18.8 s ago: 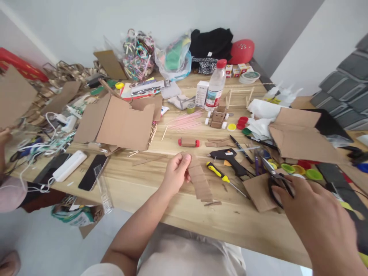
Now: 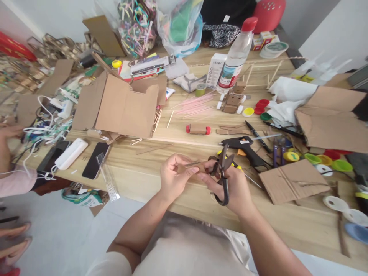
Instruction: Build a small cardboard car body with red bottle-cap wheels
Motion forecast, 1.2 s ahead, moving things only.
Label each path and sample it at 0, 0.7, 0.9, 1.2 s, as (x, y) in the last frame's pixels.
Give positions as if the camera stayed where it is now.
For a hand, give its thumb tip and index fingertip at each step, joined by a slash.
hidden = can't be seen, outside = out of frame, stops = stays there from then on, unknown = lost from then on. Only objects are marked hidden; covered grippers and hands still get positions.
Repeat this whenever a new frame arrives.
black-handled scissors: (222, 172) (220, 172) (212, 178) (210, 187)
small rectangular cardboard piece: (195, 165) (193, 165) (187, 169) (178, 149)
left hand: (201, 167)/(187, 169) (198, 166)/(185, 165) (195, 170)/(183, 172) (176, 144)/(175, 151)
right hand: (193, 169)/(200, 174) (187, 170)/(203, 179) (186, 174)/(204, 178) (224, 192)/(193, 199)

